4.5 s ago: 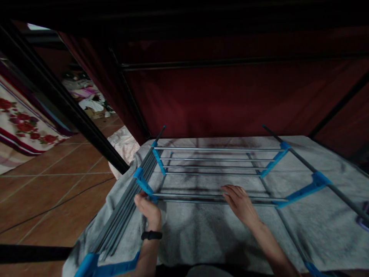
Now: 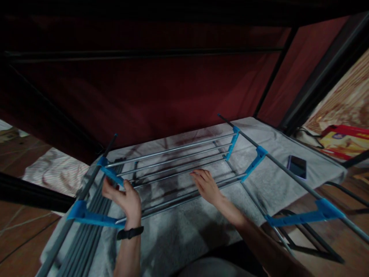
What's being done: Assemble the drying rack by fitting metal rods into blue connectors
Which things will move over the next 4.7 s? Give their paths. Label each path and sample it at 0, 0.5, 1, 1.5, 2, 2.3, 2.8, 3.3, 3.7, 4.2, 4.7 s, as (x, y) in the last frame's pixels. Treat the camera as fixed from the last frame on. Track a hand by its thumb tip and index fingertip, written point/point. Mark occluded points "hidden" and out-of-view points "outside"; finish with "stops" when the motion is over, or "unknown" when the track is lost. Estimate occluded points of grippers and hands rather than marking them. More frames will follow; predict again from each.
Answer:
right hand: (196, 181)/(189, 175) (206, 193)/(204, 187) (207, 193)/(206, 189) (207, 193)/(206, 189) (207, 194)/(205, 188) (220, 187)/(217, 182) (226, 180)/(228, 181) (227, 179)/(228, 181) (228, 180)/(228, 181) (229, 181)/(227, 181) (233, 179)/(232, 178)

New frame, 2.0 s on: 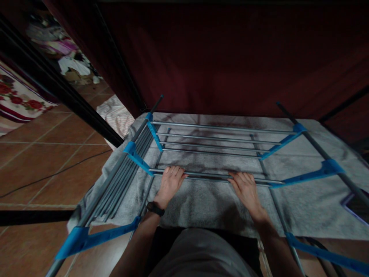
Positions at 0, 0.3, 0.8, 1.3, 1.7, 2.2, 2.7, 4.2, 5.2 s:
left hand: (187, 175)/(184, 174) (186, 177)/(184, 171) (176, 172)/(168, 173) (171, 165)/(167, 173) stops
right hand: (230, 181)/(228, 175) (245, 181)/(242, 175) (255, 177)/(255, 179) (254, 177)/(255, 179) (255, 178)/(255, 179) (256, 179)/(254, 178) (263, 180)/(261, 178) stops

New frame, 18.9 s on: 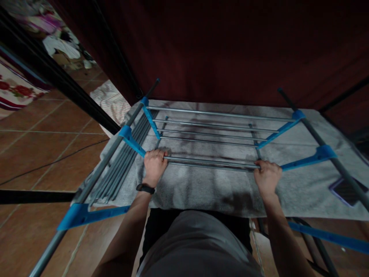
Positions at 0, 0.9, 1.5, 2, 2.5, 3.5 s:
left hand: (167, 154)/(165, 158) (167, 153)/(165, 159) (167, 155)/(165, 159) (168, 167)/(167, 158) (177, 181)/(180, 177) (176, 180)/(179, 175)

